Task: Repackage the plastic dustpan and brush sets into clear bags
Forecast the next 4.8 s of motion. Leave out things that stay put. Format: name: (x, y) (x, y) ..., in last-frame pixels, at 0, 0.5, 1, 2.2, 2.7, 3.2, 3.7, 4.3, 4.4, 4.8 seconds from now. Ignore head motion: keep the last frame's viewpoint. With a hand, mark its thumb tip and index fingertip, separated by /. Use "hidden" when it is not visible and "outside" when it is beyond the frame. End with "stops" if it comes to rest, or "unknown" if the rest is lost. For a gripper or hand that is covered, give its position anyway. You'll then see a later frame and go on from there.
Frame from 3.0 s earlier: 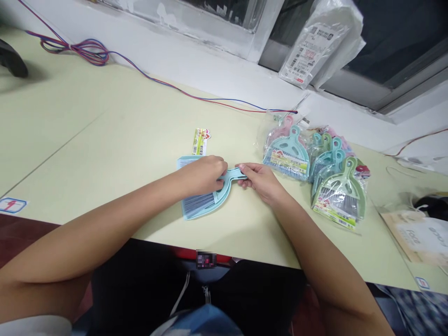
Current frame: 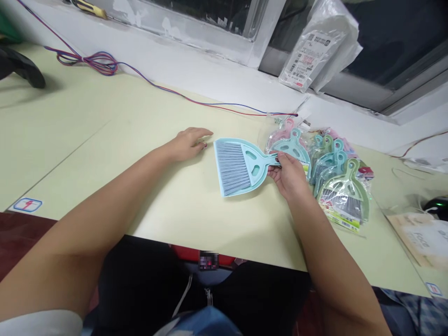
light blue hand brush: (244, 165) (235, 180) (232, 184) (234, 191) stops
light blue dustpan: (244, 168) (236, 184) (232, 187) (236, 193) stops
printed paper label card: (201, 145) (191, 153) (181, 161) (239, 170) (236, 183) (238, 185) (236, 190) (238, 188) (237, 188) (235, 192)
left hand: (205, 146)/(212, 137) (199, 149)/(205, 147) (197, 148)/(199, 146) (242, 153)/(237, 155) (248, 167)/(230, 174) (243, 174)/(224, 175) (246, 177)/(225, 183) (233, 137)/(228, 161) (235, 136)/(232, 161) (251, 180)/(218, 186)
right hand: (277, 148)/(272, 153) (262, 156)/(259, 160) (261, 161)/(258, 165) (241, 177)/(246, 187) (239, 191)/(245, 197) (241, 194)/(249, 200) (241, 200)/(252, 205) (242, 201)/(257, 203) (240, 201)/(255, 204) (237, 200)/(246, 204)

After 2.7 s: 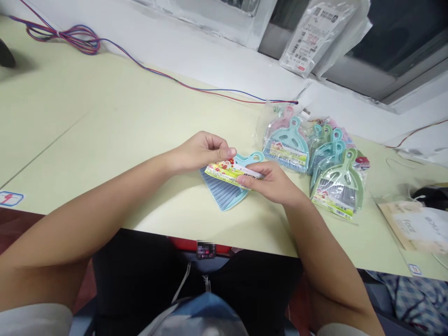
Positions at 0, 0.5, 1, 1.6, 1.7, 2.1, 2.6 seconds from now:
printed paper label card: (232, 173) (234, 176) (232, 181) (234, 179) (233, 179) (231, 183) (232, 183)
left hand: (245, 156)/(225, 164) (240, 163)/(219, 165) (242, 166)/(220, 173) (228, 122)/(223, 150) (230, 121)/(228, 150) (248, 170)/(213, 177) (253, 155)/(217, 178)
right hand: (235, 181)/(241, 187) (237, 184)/(246, 190) (237, 191)/(249, 195) (238, 191)/(253, 194) (236, 192)/(251, 194) (233, 191)/(242, 195) (235, 192)/(243, 197)

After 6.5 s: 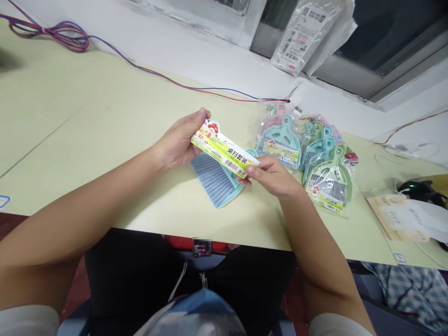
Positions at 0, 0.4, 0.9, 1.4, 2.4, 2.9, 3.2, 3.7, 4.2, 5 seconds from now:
printed paper label card: (224, 150) (219, 158) (222, 174) stops
left hand: (213, 102)/(208, 122) (217, 108)/(212, 130) (229, 139)/(219, 147) (198, 115)/(193, 122) (212, 178)/(217, 167) (205, 136)/(205, 135) (192, 121)/(190, 123) (190, 141)/(192, 139) (198, 155)/(196, 153) (197, 158)/(202, 154)
right hand: (244, 170)/(241, 182) (239, 179)/(233, 176) (230, 182)/(231, 183) (224, 176)/(225, 180) (243, 158)/(242, 162) (263, 148)/(263, 158) (284, 145)/(284, 134) (270, 156)/(277, 137) (269, 156)/(273, 138) (251, 157)/(242, 158)

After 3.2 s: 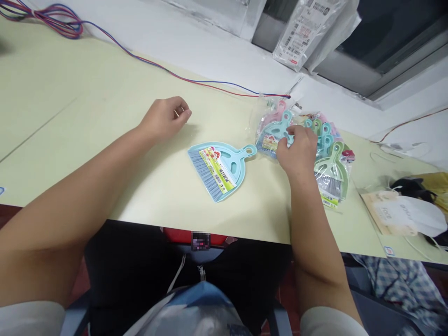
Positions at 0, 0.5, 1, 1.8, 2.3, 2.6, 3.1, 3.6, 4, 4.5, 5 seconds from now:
left hand: (192, 114)/(190, 117) (190, 135)/(192, 133) (198, 149)/(196, 148) (197, 152)/(202, 148) (195, 153)/(201, 149) (196, 148)/(200, 147) (199, 153)/(195, 153) (194, 152)/(193, 150) (190, 153)/(188, 151) (186, 155)/(184, 153) (175, 150)/(175, 151)
right hand: (284, 141)/(284, 130) (270, 151)/(276, 133) (268, 151)/(273, 134) (251, 152)/(242, 153) stops

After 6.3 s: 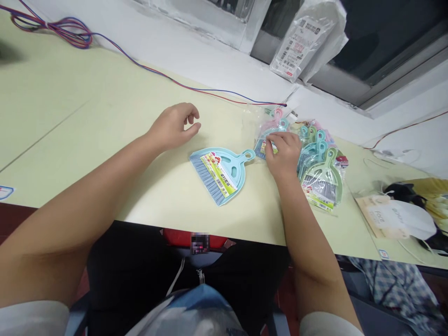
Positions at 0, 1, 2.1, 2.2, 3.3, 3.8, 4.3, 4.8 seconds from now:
light blue hand brush: (221, 171) (221, 171) (221, 172) (221, 172) (208, 173) (207, 174) (222, 182) (226, 183)
light blue dustpan: (223, 174) (223, 174) (223, 174) (223, 174) (209, 174) (207, 175) (223, 184) (227, 185)
printed paper label card: (218, 174) (218, 174) (220, 174) (221, 175) (212, 179) (208, 181) (226, 191) (230, 190)
clear plastic bag: (263, 131) (228, 136) (189, 134) (190, 134) (182, 131) (182, 131) (191, 139) (203, 148)
left hand: (197, 128)/(199, 121) (206, 141)/(207, 113) (182, 121)/(193, 121) (181, 120)/(191, 119) (176, 120)/(182, 120) (176, 121)/(182, 121) (188, 134)/(192, 134) (200, 148)/(206, 144)
right hand: (269, 143)/(263, 140) (260, 147)/(253, 145) (253, 163)/(236, 154) (251, 162)/(235, 154) (214, 147)/(213, 152) (201, 165)/(210, 168) (220, 173)/(226, 173) (220, 173)/(228, 170)

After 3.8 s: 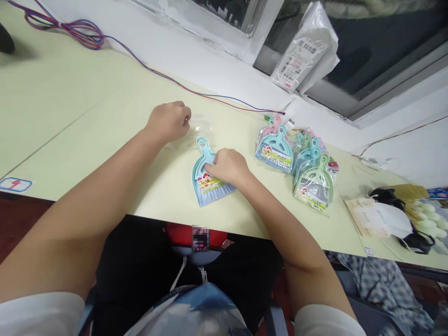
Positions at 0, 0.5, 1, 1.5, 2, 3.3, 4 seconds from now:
light blue hand brush: (212, 175) (227, 182) (230, 183) (229, 179) (226, 173) (223, 166) (219, 162)
light blue dustpan: (213, 175) (228, 184) (231, 185) (229, 181) (226, 175) (224, 168) (219, 164)
printed paper label card: (214, 181) (231, 190) (234, 190) (231, 185) (228, 179) (228, 173) (222, 168)
clear plastic bag: (190, 133) (199, 141) (210, 150) (209, 148) (211, 142) (205, 149) (202, 146)
left hand: (186, 124)/(191, 123) (196, 136)/(199, 136) (207, 150)/(212, 146) (214, 154)/(218, 155) (215, 154)/(226, 155) (206, 134)/(203, 127) (199, 129)/(199, 124)
right hand: (207, 166)/(215, 169) (225, 174)/(231, 174) (225, 173)/(232, 171) (224, 169)/(230, 167) (222, 162)/(227, 163) (220, 160)/(224, 159) (214, 153)/(216, 154)

